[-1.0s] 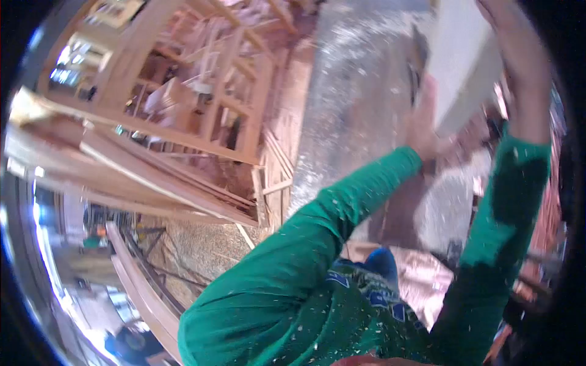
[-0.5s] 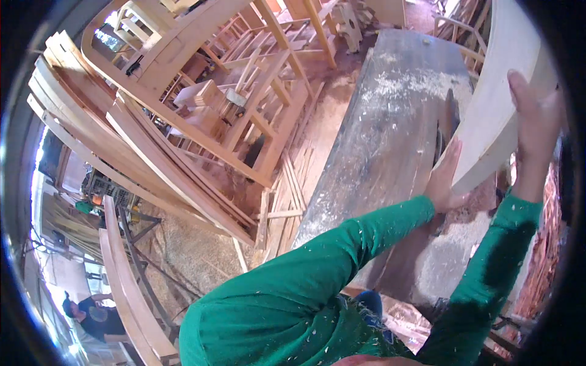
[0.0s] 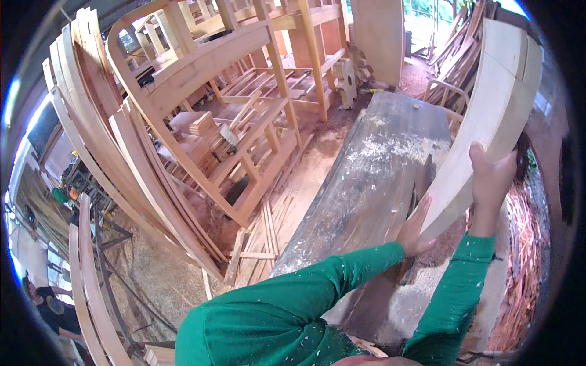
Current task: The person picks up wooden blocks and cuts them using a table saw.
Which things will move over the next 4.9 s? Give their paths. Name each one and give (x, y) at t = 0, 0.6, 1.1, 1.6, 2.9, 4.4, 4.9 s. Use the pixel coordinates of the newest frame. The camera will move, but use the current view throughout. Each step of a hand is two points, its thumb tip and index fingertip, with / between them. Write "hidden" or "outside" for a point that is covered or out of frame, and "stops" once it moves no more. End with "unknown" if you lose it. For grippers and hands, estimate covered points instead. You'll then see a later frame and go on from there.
curved pale wooden block: (490, 124) (485, 123) (487, 122) (453, 184) (443, 186) (443, 133) (452, 81)
left hand: (431, 239)/(427, 194) (432, 236)/(428, 192) (438, 231)/(430, 189) (433, 224)/(427, 184) (441, 203)/(438, 174) (443, 162)/(432, 133) (437, 145)/(429, 124)
right hand: (477, 144)/(493, 135) (476, 141)/(494, 132) (477, 140)/(496, 130) (470, 166)/(485, 152) (464, 196)/(474, 187) (448, 82)/(453, 75) (443, 70)/(453, 68)

